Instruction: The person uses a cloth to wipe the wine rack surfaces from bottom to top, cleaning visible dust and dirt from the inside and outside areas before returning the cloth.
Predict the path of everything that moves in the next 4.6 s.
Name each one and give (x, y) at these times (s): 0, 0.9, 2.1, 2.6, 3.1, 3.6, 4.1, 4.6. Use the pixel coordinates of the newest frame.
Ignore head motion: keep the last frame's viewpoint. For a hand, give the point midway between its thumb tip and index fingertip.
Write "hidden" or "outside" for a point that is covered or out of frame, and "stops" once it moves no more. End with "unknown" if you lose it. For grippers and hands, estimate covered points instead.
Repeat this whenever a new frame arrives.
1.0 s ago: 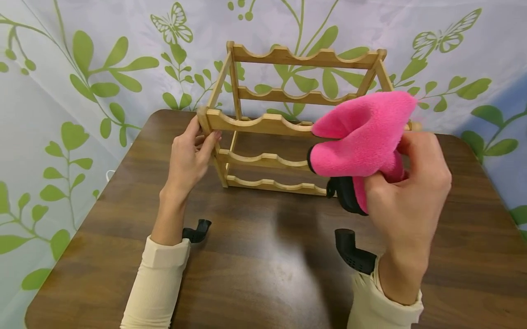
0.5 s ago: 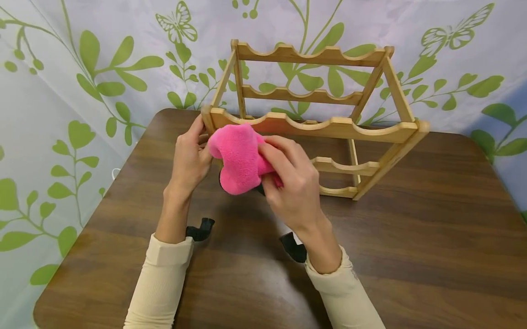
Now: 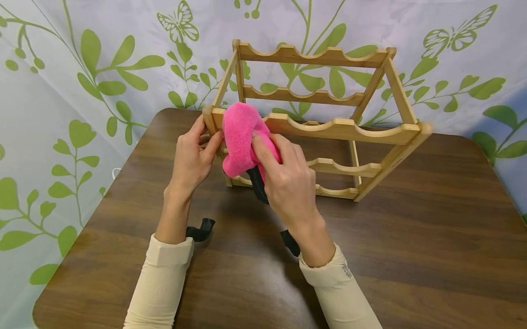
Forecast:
pink cloth with black trim: (245, 143) (286, 143) (383, 145) (387, 136) (261, 173) (240, 174) (252, 167) (275, 167)
right hand: (260, 147) (309, 140) (421, 137) (408, 143) (289, 167) (260, 172) (275, 163) (302, 162)

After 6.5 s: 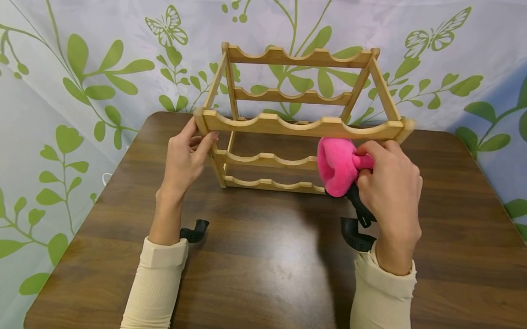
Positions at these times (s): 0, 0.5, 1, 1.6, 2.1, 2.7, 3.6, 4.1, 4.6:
pink cloth with black trim: (340, 166) (380, 148) (437, 123) (408, 141) (402, 149) (391, 166) (375, 166) (429, 135) (475, 114)
wooden wine rack: (294, 121) (294, 121) (294, 121) (292, 120) (292, 119) (293, 120) (281, 118) stops
left hand: (218, 128) (217, 127) (217, 127) (216, 127) (217, 127) (212, 125) (198, 121) (198, 121) (191, 114)

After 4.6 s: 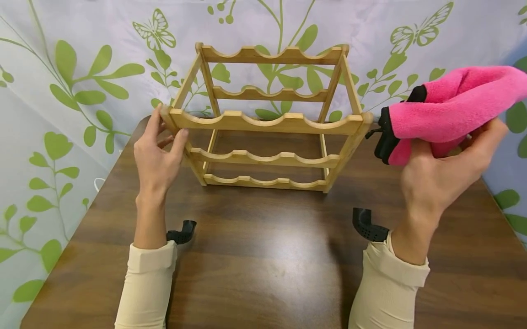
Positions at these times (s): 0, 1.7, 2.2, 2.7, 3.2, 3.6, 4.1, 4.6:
pink cloth with black trim: (449, 110) hidden (452, 105) (416, 110) (385, 115) (384, 111) (388, 104) (399, 100)
wooden wine rack: (268, 119) (267, 120) (268, 123) (267, 126) (267, 127) (264, 128) (266, 128) (267, 130)
left hand: (177, 116) (318, 122) (310, 130) (295, 135) (283, 138) (274, 141) (266, 142) (261, 145)

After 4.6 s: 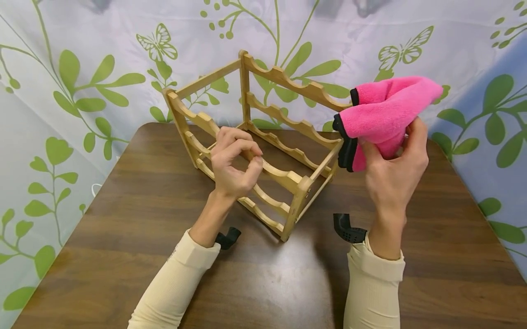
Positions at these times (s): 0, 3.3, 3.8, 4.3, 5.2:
pink cloth with black trim: (384, 114) hidden (371, 127) (245, 150) (251, 158)
wooden wine rack: (266, 140) (279, 145) (275, 143) stops
left hand: (260, 153) (245, 166) (237, 162) (219, 148) (222, 155)

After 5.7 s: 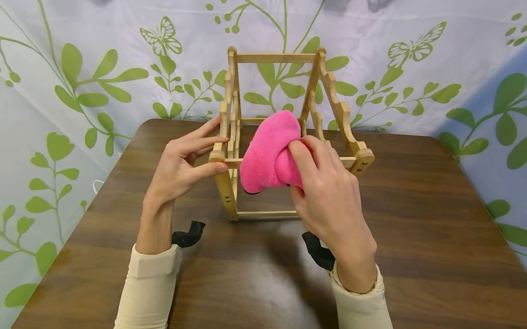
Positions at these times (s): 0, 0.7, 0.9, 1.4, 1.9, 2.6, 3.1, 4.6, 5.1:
pink cloth with black trim: (271, 153) (278, 159) (297, 158) (300, 140) (226, 154) (230, 156) (248, 154) hidden (360, 130)
left hand: (227, 154) (223, 154) (220, 150) (215, 146) (211, 140) (214, 146) (215, 148) (207, 139) (214, 142)
right hand: (295, 162) (305, 166) (325, 166) (314, 150) (242, 158) (247, 158) (274, 161) unknown

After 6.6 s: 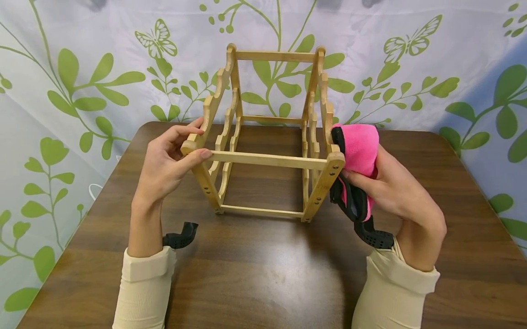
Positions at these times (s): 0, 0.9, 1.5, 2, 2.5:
pink cloth with black trim: (355, 161) (376, 124) (353, 135) (347, 129) (347, 124)
left hand: (209, 144) (202, 137) (201, 133) (199, 140) (196, 146)
right hand: (348, 167) (378, 130) (351, 138) (350, 133) (349, 129)

